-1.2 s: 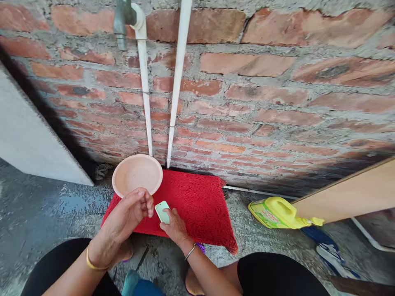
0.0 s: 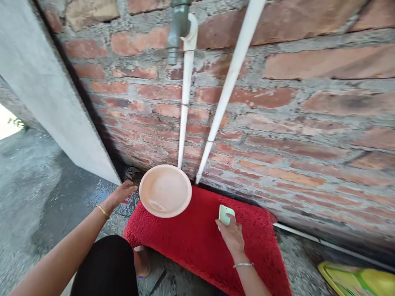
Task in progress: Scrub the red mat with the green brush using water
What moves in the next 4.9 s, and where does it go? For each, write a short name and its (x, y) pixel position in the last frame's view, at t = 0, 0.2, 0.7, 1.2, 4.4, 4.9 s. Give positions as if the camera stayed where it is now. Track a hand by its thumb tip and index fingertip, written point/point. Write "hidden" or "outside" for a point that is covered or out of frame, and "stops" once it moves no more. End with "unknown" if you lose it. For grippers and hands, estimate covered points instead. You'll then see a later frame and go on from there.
pale pink plastic basin: (165, 191) (165, 191) (161, 189) (152, 192) (71, 266) (71, 266)
green scrub brush: (226, 215) (221, 219) (209, 210) (209, 210) (195, 228) (58, 228)
left hand: (141, 186)/(135, 185) (145, 191)/(143, 191) (150, 196)/(152, 190) (141, 202)/(143, 192) (174, 234)/(177, 210) (70, 228)/(72, 224)
right hand: (220, 217)/(228, 214) (213, 223)/(220, 218) (178, 197)/(185, 188) (172, 200)/(178, 188) (190, 228)/(189, 218) (136, 220)/(143, 213)

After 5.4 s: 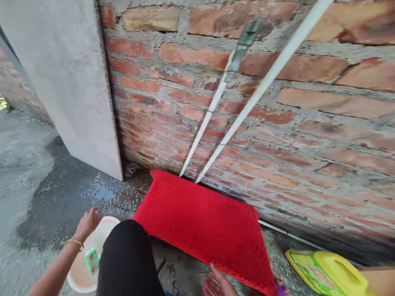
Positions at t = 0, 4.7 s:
red shaggy mat: (202, 226) (234, 225)
left hand: (110, 206)/(108, 203) (202, 257)/(198, 247)
right hand: (211, 260)/(212, 270) (217, 189)/(208, 183)

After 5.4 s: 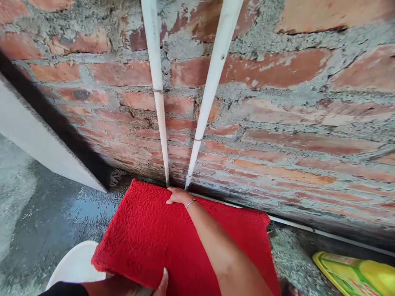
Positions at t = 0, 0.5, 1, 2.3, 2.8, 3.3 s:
pale pink plastic basin: (77, 267) (77, 267) (77, 267) outside outside outside
red shaggy mat: (185, 243) (190, 245) (135, 215) (129, 212) (133, 210) (136, 212)
right hand: (168, 204)/(167, 191) (167, 211)/(165, 196) (117, 229)/(118, 228) (100, 247)/(95, 254) (99, 251)/(96, 255) (82, 294)/(80, 288)

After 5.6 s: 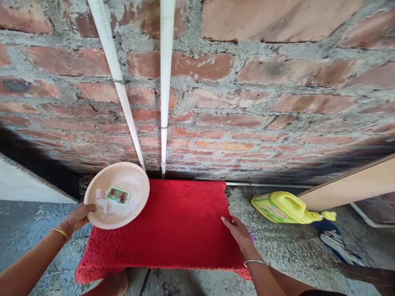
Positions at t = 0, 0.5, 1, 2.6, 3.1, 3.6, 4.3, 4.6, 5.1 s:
green scrub brush: (118, 196) (118, 196) (118, 196) (174, 191) (181, 216) (215, 203) (213, 195) (162, 187) (178, 183)

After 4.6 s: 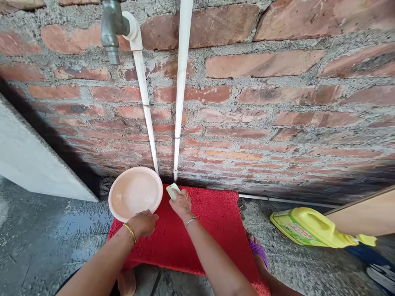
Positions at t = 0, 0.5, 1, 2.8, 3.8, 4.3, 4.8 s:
green scrub brush: (174, 192) (189, 189) (231, 198) hidden (158, 227) (203, 242) (220, 271)
left hand: (151, 224)/(155, 221) (149, 225)/(154, 221) (149, 226)/(154, 222) (145, 227)/(149, 224) (143, 226)/(148, 224) stops
right hand: (174, 200)/(174, 189) (185, 195)/(190, 189) (224, 202)/(230, 197) unknown

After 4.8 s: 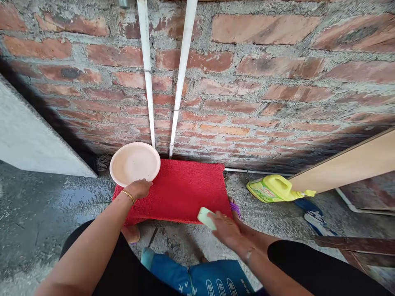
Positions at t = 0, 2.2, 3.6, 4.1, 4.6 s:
green scrub brush: (207, 218) (155, 198) (237, 208) (239, 201) (240, 195)
left hand: (145, 189)/(151, 188) (139, 187)/(145, 183) (156, 209)/(156, 216) (160, 205)/(158, 206) unknown
right hand: (217, 232)/(207, 217) (163, 205)/(157, 198) (233, 205)/(232, 207) unknown

